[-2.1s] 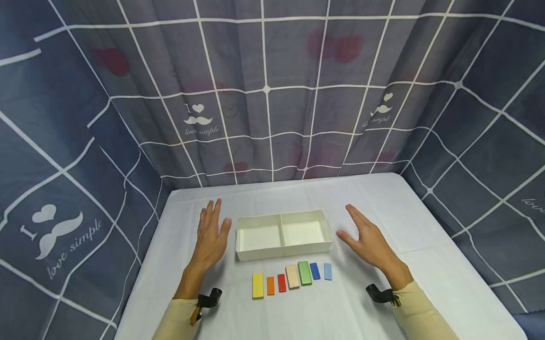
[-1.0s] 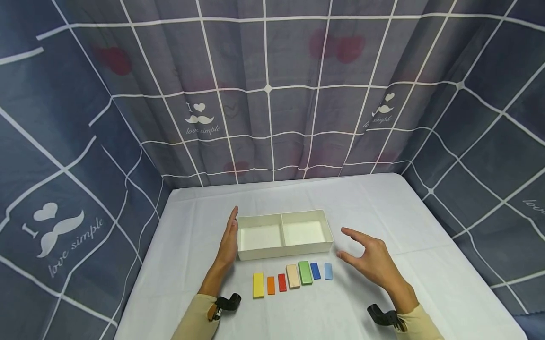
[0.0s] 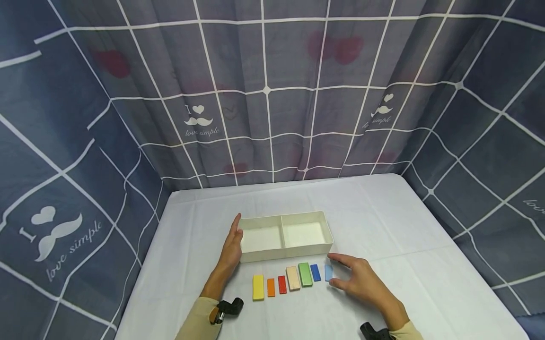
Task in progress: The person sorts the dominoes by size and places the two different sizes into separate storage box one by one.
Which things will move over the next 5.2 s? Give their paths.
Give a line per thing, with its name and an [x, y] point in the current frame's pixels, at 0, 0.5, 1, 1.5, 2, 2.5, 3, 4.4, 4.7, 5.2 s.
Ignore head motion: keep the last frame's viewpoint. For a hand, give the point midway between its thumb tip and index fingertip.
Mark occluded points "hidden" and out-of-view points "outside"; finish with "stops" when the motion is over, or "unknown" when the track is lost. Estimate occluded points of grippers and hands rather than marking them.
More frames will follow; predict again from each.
small light blue domino: [329, 272] [329, 272] [328, 273] [330, 272] [331, 262] [326, 249] [318, 238] [296, 231] [292, 233] [287, 234]
right hand: [328, 272] [326, 277] [328, 275] [329, 273] [330, 264] [326, 252] [317, 240] [293, 231] [289, 233] [284, 234]

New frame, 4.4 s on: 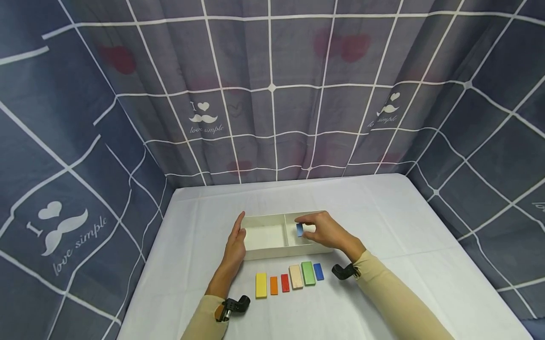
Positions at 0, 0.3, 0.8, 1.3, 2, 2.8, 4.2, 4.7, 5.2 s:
small light blue domino: [300, 230] [295, 231] [291, 233] stops
right hand: [297, 230] [292, 232] [288, 233] [287, 236] [287, 234] [300, 231] [318, 252] [319, 264] [318, 272]

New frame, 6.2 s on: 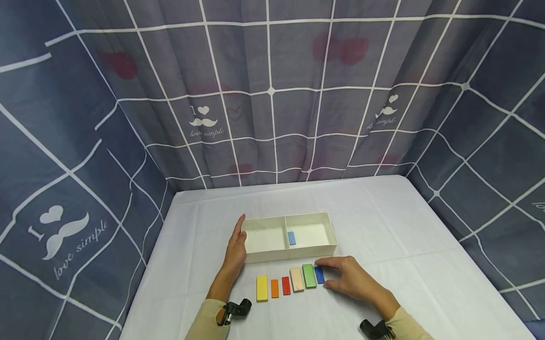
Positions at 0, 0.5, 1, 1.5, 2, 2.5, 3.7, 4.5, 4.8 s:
small dark blue domino: [319, 275] [320, 274] [321, 270] [323, 263] [323, 251] [320, 243] [307, 235] [302, 236] [300, 236]
right hand: [318, 278] [319, 277] [321, 272] [323, 264] [323, 253] [320, 244] [305, 235] [299, 236] [297, 236]

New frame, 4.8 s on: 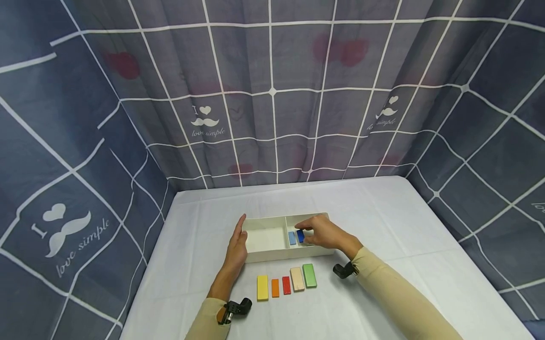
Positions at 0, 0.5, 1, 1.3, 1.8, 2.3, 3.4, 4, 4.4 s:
right hand: [298, 236] [297, 238] [296, 238] [296, 238] [295, 234] [297, 231] [297, 248] [292, 262] [286, 269]

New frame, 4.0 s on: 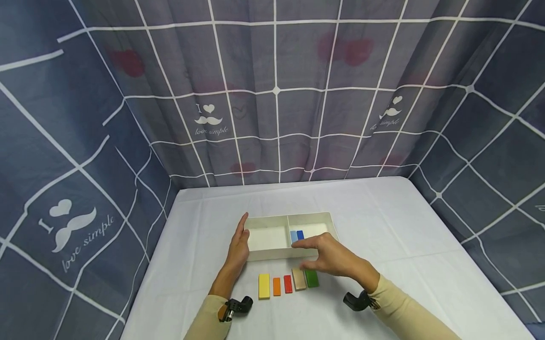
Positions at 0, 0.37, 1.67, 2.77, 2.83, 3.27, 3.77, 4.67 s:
small red domino: [288, 283] [288, 283] [288, 283] [288, 283] [288, 283] [288, 286] [288, 284] [300, 247]
right hand: [294, 261] [288, 267] [281, 288] [280, 292] [280, 291] [281, 291] [281, 289] [295, 251]

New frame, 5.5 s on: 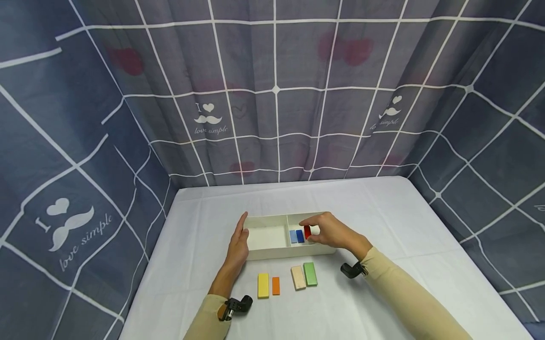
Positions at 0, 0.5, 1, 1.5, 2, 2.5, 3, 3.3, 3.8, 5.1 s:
right hand: [303, 235] [302, 236] [300, 237] [300, 236] [301, 233] [301, 234] [299, 241] [298, 245] [292, 259] [280, 284]

